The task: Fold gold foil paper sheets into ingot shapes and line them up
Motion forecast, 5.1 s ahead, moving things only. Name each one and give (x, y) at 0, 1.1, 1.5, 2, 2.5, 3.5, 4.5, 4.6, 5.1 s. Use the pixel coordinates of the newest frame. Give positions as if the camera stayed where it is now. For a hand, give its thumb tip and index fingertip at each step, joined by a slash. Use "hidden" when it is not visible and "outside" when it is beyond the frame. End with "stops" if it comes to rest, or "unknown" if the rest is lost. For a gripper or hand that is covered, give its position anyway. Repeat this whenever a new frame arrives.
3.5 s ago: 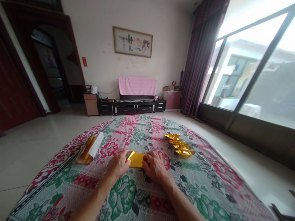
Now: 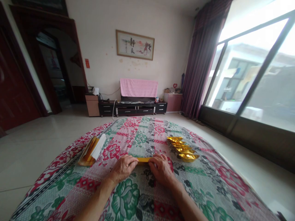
right hand: (151, 162)/(149, 165) (152, 158)/(152, 162) (152, 159)/(152, 162) (153, 160)/(153, 162) (153, 159)/(153, 162) (153, 158)/(153, 161) (153, 159)/(154, 158) (153, 159)/(153, 159) (151, 158)/(151, 161)

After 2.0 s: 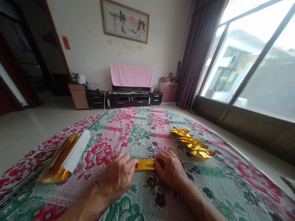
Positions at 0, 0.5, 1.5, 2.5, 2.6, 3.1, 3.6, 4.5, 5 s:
left hand: (134, 164)/(137, 166) (133, 164)/(136, 164) (133, 163)/(134, 168) (133, 164)/(134, 168) (133, 163)/(134, 167) (132, 163)/(132, 166) (130, 164)/(130, 165) (131, 164)/(130, 162) (131, 163)/(131, 162)
right hand: (157, 162)/(157, 165) (157, 161)/(157, 165) (157, 160)/(157, 163) (157, 161)/(158, 159) (157, 161)/(158, 161) (156, 160)/(155, 163) (156, 160)/(155, 163) (157, 160)/(157, 163) (153, 162)/(152, 164)

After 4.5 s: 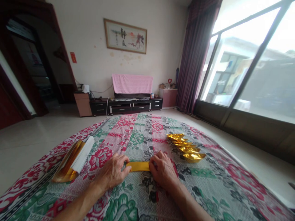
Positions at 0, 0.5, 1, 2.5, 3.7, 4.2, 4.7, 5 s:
left hand: (129, 166)/(128, 164) (129, 165)/(129, 164) (129, 166)/(129, 168) (130, 165)/(129, 168) (121, 165)/(129, 160) (129, 167)/(131, 164) (131, 166)/(135, 164) (131, 167)/(133, 170)
right hand: (152, 162)/(152, 165) (149, 163)/(148, 166) (149, 165)/(146, 168) (149, 167)/(151, 168) (149, 167)/(151, 160) (150, 166)/(150, 164) (149, 163)/(148, 164) (151, 169)/(148, 169)

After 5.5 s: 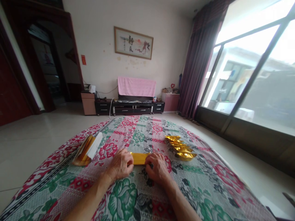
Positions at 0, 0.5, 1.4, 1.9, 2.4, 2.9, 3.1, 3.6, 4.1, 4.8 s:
gold foil paper sheet: (140, 159) (140, 157) (140, 158) (140, 158) (140, 158) (140, 157) (139, 157) (140, 158) (136, 147) (139, 160)
left hand: (132, 164)/(131, 166) (133, 159)/(133, 163) (132, 158)/(130, 163) (132, 160)/(130, 163) (131, 159)/(129, 163) (132, 160)/(130, 162) (133, 160)/(131, 162) (128, 155)/(132, 154) (133, 152)/(130, 143) (131, 159)/(139, 154)
right hand: (149, 165)/(146, 165) (148, 160)/(147, 164) (149, 159)/(150, 164) (150, 159)/(150, 163) (150, 158)/(151, 164) (150, 156)/(150, 154) (148, 155)/(146, 150) (147, 158)/(145, 160) (137, 151)/(136, 151) (148, 154)/(144, 154)

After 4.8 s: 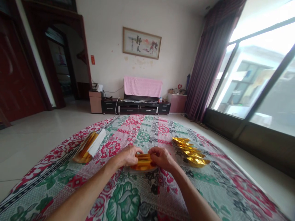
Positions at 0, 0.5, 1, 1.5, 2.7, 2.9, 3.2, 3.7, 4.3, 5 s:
left hand: (135, 160)/(143, 155) (136, 156)/(140, 157) (136, 159)/(140, 160) (135, 159)/(140, 160) (136, 161)/(139, 162) stops
right hand: (153, 156)/(149, 155) (155, 157)/(150, 158) (153, 158)/(149, 160) (154, 161)/(149, 160) (155, 162)/(149, 161) (155, 161)/(150, 161) (155, 162)/(150, 162) (157, 162)/(150, 163) (155, 161)/(150, 163) (155, 160)/(149, 161)

